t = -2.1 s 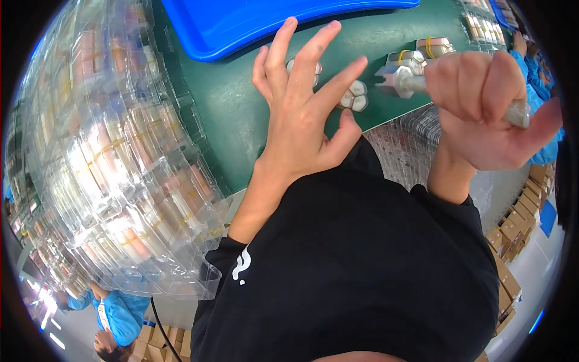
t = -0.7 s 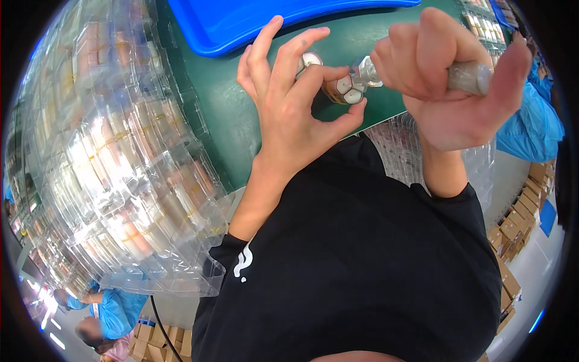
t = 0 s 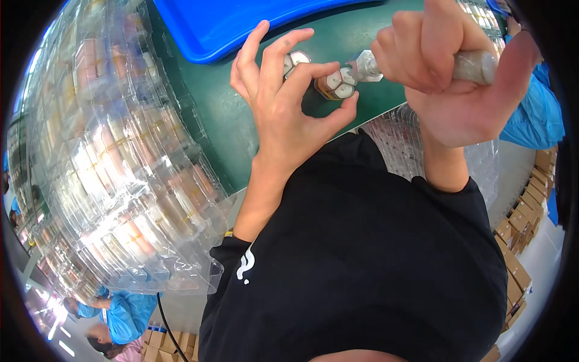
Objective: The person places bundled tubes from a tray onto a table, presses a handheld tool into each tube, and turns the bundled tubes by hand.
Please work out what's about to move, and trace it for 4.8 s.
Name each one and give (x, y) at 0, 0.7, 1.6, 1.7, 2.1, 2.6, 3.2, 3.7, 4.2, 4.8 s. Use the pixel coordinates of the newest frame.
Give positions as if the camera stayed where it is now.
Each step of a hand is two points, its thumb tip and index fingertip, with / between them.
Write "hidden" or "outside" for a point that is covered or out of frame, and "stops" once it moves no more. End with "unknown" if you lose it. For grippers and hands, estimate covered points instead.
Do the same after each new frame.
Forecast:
metal hex-head pressing tool: (412, 67) (421, 113) (436, 109) (436, 107) (170, 227) (507, 47) (397, 60) (420, 67) (382, 59) (376, 71)
rubber-banded bundle of three tubes: (337, 83) (347, 111) (318, 47) (245, 41) (154, 237) (159, 256) stops
rubber-banded bundle of three tubes: (295, 64) (295, 64) (308, 85) (316, 143) (153, 321) (135, 266) stops
rubber-banded bundle of three tubes: (398, 52) (398, 52) (398, 52) (398, 52) (398, 52) (398, 52) (337, 70) (293, 94) stops
rubber-banded bundle of three tubes: (427, 34) (427, 34) (427, 34) (427, 34) (427, 34) (427, 34) (367, 54) (318, 82) (323, 82) (325, 85)
left hand: (341, 94)/(332, 74) (339, 111)/(329, 55) (318, 113)/(286, 73) (326, 173)/(280, 123) (182, 305)/(116, 330) (333, 273)/(342, 301) (348, 86)/(344, 49) (318, 100)/(289, 49) (328, 99)/(315, 66) (331, 100)/(318, 67)

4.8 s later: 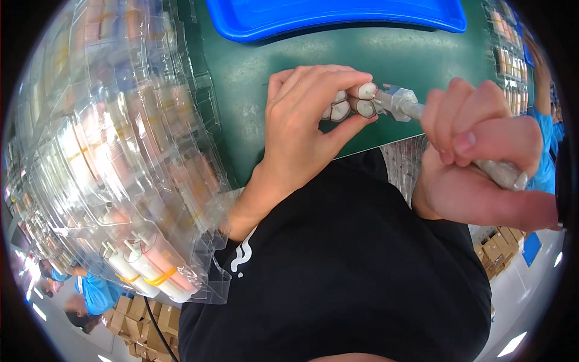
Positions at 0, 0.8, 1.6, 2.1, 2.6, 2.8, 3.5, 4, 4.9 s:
metal hex-head pressing tool: (443, 127) (453, 118) (433, 114) (437, 122) (480, 136) (481, 140) (463, 130) (440, 114) (444, 121)
rubber-banded bundle of three tubes: (365, 100) (363, 102) (365, 106) (364, 105) (365, 107) (369, 94) (357, 83) stops
left hand: (363, 114)/(365, 80) (351, 117)/(359, 64) (347, 118)/(356, 92) (349, 116)/(352, 90) (345, 119)/(377, 83) (360, 106)/(368, 81) (378, 101)/(357, 68) (369, 100)/(362, 68) (369, 98)/(355, 70)

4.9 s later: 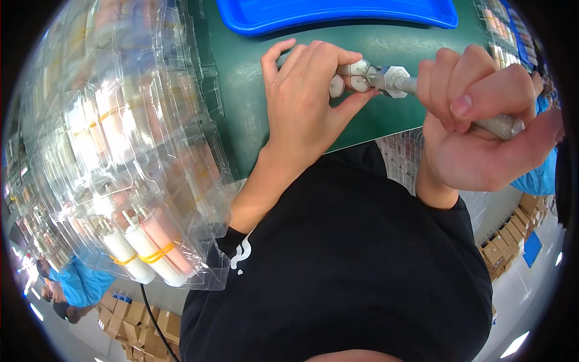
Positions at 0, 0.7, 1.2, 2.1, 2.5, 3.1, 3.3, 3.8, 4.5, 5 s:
metal hex-head pressing tool: (439, 97) (459, 130) (404, 113) (349, 108) (347, 116) (337, 109) (347, 111) (358, 126) (419, 132) (343, 147)
rubber-banded bundle of three tubes: (335, 86) (318, 94) (325, 102) (313, 102) (312, 102) (313, 100) (310, 101) (310, 98) (306, 104) (304, 103)
left hand: (368, 91)/(354, 63) (327, 109)/(318, 74) (332, 119)/(325, 81) (315, 119)/(306, 68) (314, 119)/(305, 70) (316, 117)/(306, 70) (315, 118)/(306, 72) (318, 115)/(310, 70) (322, 108)/(309, 81) (322, 109)/(306, 88)
right hand: (557, 161)/(468, 126) (558, 216)/(505, 191) unknown

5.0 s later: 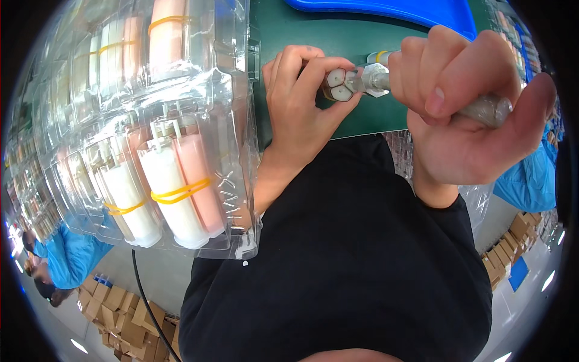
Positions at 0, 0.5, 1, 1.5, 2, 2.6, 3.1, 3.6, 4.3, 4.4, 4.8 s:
metal hex-head pressing tool: (421, 91) (416, 78) (423, 101) (463, 96) (423, 98) (419, 88) (416, 92) (422, 92) (420, 87) (426, 89) (437, 113)
rubber-banded bundle of three tubes: (340, 84) (341, 80) (343, 85) (340, 73) (343, 81) (343, 79) (345, 78) (340, 78) (357, 84) (357, 83) (369, 82)
rubber-banded bundle of three tubes: (381, 62) (381, 62) (381, 62) (381, 62) (381, 62) (381, 62) (381, 62) (381, 62) (394, 65) (398, 64) (406, 92)
left hand: (354, 94)/(348, 67) (354, 90)/(352, 55) (353, 95)/(352, 59) (351, 95)/(355, 55) (359, 93)/(348, 67) (360, 92)/(346, 66) (363, 91)/(346, 65) (361, 92)/(346, 55) (352, 82)/(343, 38) (350, 76)/(341, 37) (363, 82)/(353, 38)

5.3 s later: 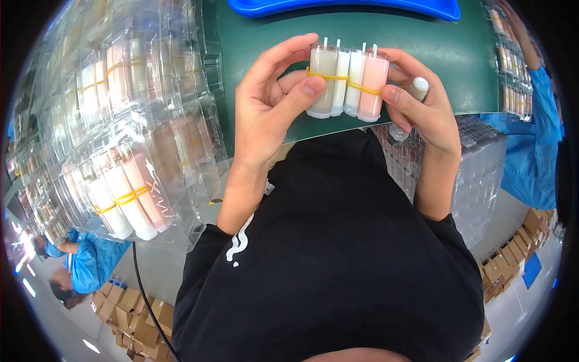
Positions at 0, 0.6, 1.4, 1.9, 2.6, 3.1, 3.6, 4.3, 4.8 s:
metal hex-head pressing tool: (411, 107) (411, 109) (392, 105) (399, 116) (422, 124) (465, 185) (42, 90) (50, 245) (65, 275)
rubber-banded bundle of three tubes: (327, 81) (323, 84) (315, 84) (304, 76) (328, 124) outside (78, 315) (52, 268) (60, 283)
rubber-banded bundle of three tubes: (366, 84) (368, 87) (359, 83) (348, 81) (379, 101) (389, 171) (44, 103) (102, 78) (102, 78)
left hand: (320, 81)/(307, 35) (309, 76)/(303, 36) (340, 82)/(321, 34) (313, 55)/(301, 24) (337, 148)/(333, 31) (333, 262)/(141, 152) (109, 260)/(46, 272) (95, 227)/(30, 215) (110, 227)/(24, 218)
right hand: (380, 89)/(367, 55) (387, 86)/(365, 55) (347, 89)/(356, 50) (359, 111)/(353, 30) (364, 135)/(367, 42) (359, 229)/(328, 34) unknown

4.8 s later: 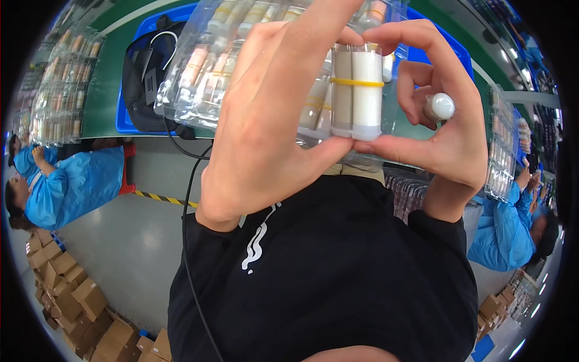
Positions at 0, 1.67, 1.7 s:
metal hex-head pressing tool: (434, 108) (520, 156) (520, 156)
rubber-banded bundle of three tubes: (356, 92) (491, 78) (491, 78)
left hand: (315, 120)/(345, 24) (425, 148)/(434, 100) (422, 136)/(425, 85)
right hand: (366, 145)/(375, 39) (521, 171)/(550, 135) unknown

